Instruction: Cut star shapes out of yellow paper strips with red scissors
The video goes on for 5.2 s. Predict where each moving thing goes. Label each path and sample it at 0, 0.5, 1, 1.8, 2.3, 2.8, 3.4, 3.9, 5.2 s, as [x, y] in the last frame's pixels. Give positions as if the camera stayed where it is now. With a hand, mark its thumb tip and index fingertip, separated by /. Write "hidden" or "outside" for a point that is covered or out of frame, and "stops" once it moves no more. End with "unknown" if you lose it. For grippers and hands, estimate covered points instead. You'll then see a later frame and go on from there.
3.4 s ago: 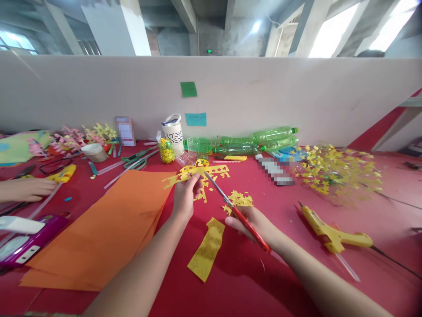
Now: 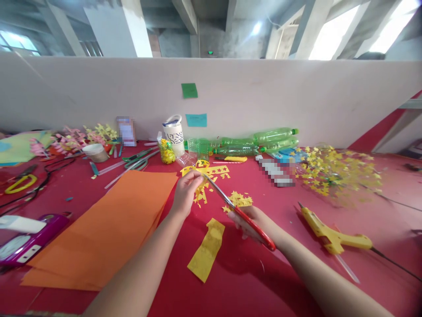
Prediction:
red-handled scissors: [235, 209] [235, 209] [235, 208] [233, 207] [243, 193] [261, 184] [250, 190] [248, 194] [235, 208]
yellow paper strip with star cutouts: [200, 188] [204, 192] [211, 193] [210, 193] [218, 219] [220, 192] [220, 189] [222, 188] [199, 173]
plain yellow paper strip: [207, 251] [207, 251] [207, 251] [207, 251] [207, 251] [207, 251] [207, 251] [203, 225] [177, 214]
left hand: [202, 177]/[204, 179] [204, 178]/[205, 180] [206, 178]/[205, 183] [207, 179]/[206, 182] [231, 208]/[226, 212] [219, 188]/[219, 189] [233, 199]/[229, 210] [225, 192]/[223, 200] [207, 179]/[208, 184]
right hand: [225, 212]/[240, 227] [226, 212]/[238, 230] [225, 210]/[237, 230] [224, 214]/[239, 228] [233, 207]/[235, 211] [246, 194]/[249, 202] [236, 200]/[243, 208] [235, 202]/[245, 212] [227, 220]/[244, 228]

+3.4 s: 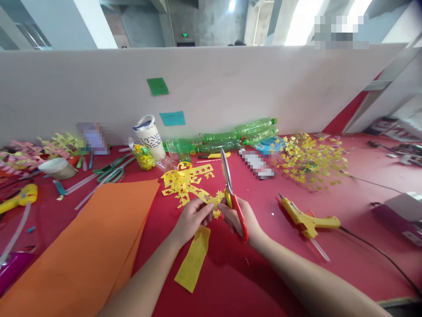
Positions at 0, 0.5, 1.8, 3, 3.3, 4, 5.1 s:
red-handled scissors: [231, 193] [229, 197] [218, 214] stops
yellow paper strip with star cutouts: [201, 195] [203, 194] [177, 183] [176, 184] [177, 184] [174, 184] [167, 194]
plain yellow paper strip: [193, 258] [187, 236] [155, 232] stops
left hand: [215, 204]/[212, 216] [206, 199]/[205, 207] [186, 188]/[188, 193] [187, 189]/[188, 195] [187, 189]/[189, 195] [186, 189]/[188, 195] [187, 191]/[190, 199]
right hand: [218, 205]/[225, 212] [216, 208]/[227, 216] [210, 227]/[228, 232] [207, 220]/[224, 232] [210, 219]/[225, 232] [210, 220]/[227, 230] [209, 221]/[219, 238]

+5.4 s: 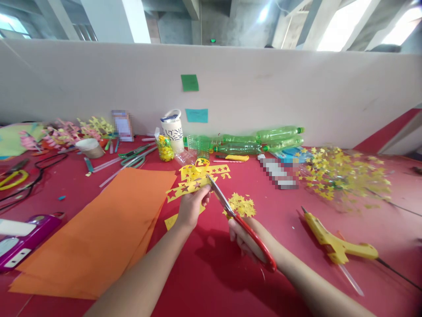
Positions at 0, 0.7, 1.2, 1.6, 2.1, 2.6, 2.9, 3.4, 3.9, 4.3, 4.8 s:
yellow paper strip with star cutouts: [187, 188] [191, 182] [199, 176] [201, 171] [202, 173] [205, 175] [207, 175] [207, 175] [206, 175] [204, 175] [202, 175]
left hand: [208, 185]/[208, 194] [207, 185]/[209, 193] [204, 182]/[203, 188] [204, 181]/[203, 186] [202, 181]/[201, 188] [202, 182]/[202, 188] [203, 181]/[202, 188] [204, 182]/[201, 189] [203, 182]/[200, 189] [203, 182]/[201, 190] [207, 184]/[205, 191]
right hand: [228, 218]/[235, 241] [228, 218]/[241, 238] [227, 217]/[241, 237] [227, 219]/[242, 238] [231, 221]/[241, 240] [231, 221]/[242, 241] [233, 218]/[245, 238] [232, 218]/[244, 238] [230, 219]/[245, 236] [231, 219]/[242, 238] [229, 219]/[238, 239]

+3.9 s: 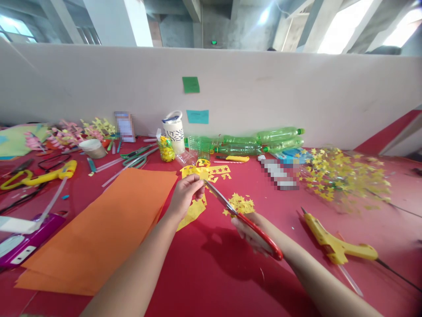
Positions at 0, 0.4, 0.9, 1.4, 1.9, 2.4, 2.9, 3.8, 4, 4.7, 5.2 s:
yellow paper strip with star cutouts: [206, 175] [204, 175] [203, 175] [203, 175] [204, 174] [209, 177] [216, 179] stops

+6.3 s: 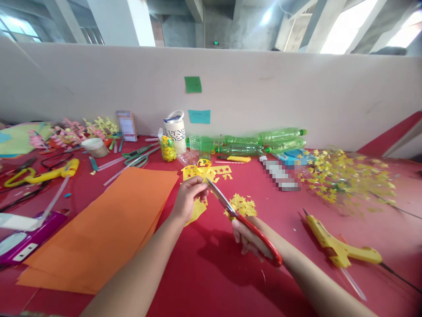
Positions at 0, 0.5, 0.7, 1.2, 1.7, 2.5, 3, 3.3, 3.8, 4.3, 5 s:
yellow paper strip with star cutouts: [208, 174] [208, 174] [208, 174] [209, 175] [209, 176] [211, 176] [212, 175] [212, 175] [219, 180] [227, 193] [224, 187]
left hand: [207, 185]/[205, 191] [207, 186]/[204, 192] [207, 186]/[204, 192] [206, 186]/[203, 193] [207, 186]/[204, 193] [206, 185]/[203, 191] [203, 179]/[203, 184] [205, 181]/[205, 185] [209, 187]/[209, 192] [231, 222]/[232, 227] [211, 185]/[211, 190]
right hand: [230, 219]/[239, 241] [229, 218]/[242, 241] [230, 219]/[241, 240] [230, 221]/[240, 241] [227, 221]/[241, 242] [228, 220]/[242, 240] [228, 220]/[241, 240] [227, 219]/[241, 238] [231, 218]/[240, 233] [236, 223]/[242, 227] [231, 221]/[246, 229]

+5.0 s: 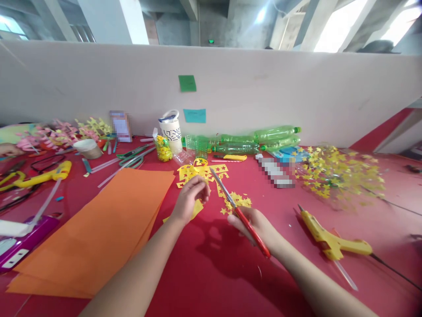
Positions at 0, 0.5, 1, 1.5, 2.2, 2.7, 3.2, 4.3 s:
right hand: [227, 219]/[242, 227] [226, 223]/[244, 232] [226, 219]/[238, 232] [227, 221]/[238, 233] [226, 223]/[242, 233] [226, 224]/[243, 234] [227, 223]/[244, 230] [228, 219]/[238, 236]

